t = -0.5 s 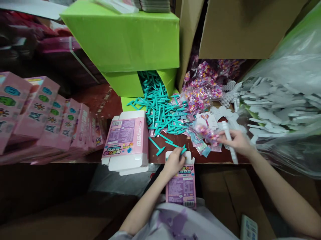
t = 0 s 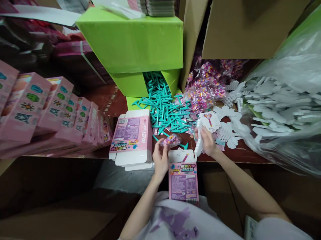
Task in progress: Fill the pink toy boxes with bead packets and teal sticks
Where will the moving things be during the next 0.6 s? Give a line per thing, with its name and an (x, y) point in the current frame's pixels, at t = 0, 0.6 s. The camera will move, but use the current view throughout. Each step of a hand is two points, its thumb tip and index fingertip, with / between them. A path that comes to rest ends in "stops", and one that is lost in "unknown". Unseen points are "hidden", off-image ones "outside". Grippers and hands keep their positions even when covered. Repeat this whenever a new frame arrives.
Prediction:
white plastic pegboard: (199, 138) (193, 154)
packet of colorful beads: (171, 141) (172, 151)
right hand: (198, 131)/(194, 133) (189, 157)/(191, 152)

